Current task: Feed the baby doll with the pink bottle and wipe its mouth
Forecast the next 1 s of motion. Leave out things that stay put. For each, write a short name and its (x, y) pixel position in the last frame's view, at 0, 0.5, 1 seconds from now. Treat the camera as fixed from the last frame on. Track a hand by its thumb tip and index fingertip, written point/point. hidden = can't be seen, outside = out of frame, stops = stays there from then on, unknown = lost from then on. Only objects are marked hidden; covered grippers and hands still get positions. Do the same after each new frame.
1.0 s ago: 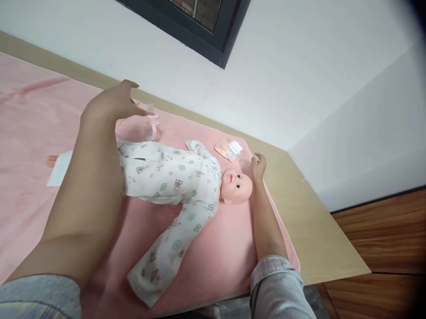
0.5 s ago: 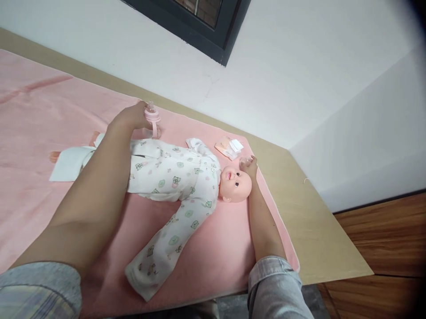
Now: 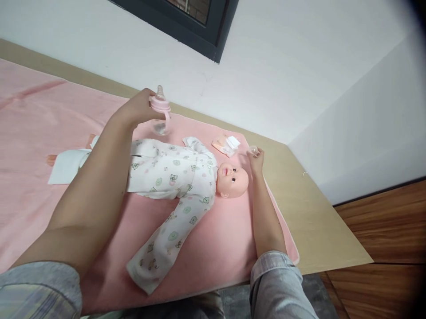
pink baby bottle: (178, 130) (215, 138) (217, 141)
clear bottle cap: (253, 152) (253, 124) (230, 131)
right hand: (247, 152)/(256, 148) (250, 131)/(262, 109) (223, 143)/(233, 116)

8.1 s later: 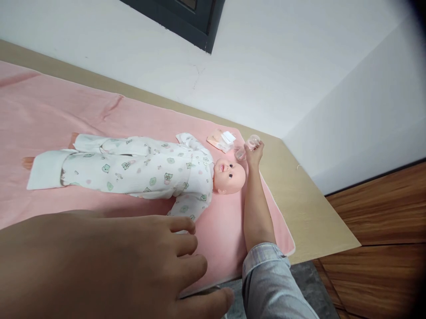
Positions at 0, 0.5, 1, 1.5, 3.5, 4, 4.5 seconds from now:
pink baby bottle: (245, 149) (245, 150) (242, 136) (213, 123) hidden hidden (135, 119)
clear bottle cap: (253, 142) (253, 142) (262, 123) (229, 109) hidden (237, 155) (239, 157)
right hand: (246, 145)/(255, 140) (246, 146)/(256, 141) (251, 129)/(263, 123) (211, 128)/(225, 104) unknown

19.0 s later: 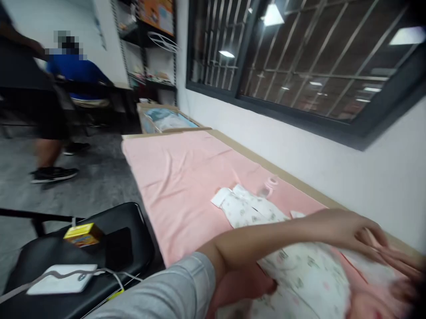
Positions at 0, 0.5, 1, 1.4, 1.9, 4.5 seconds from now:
small white wipe: (369, 269) (347, 263) (353, 267) (350, 274) (352, 277) (355, 282)
left hand: (390, 269)/(381, 248) (358, 273)/(370, 264) (354, 273)/(372, 289) (368, 295)/(371, 298) (369, 298)/(370, 299) (381, 295)/(382, 298)

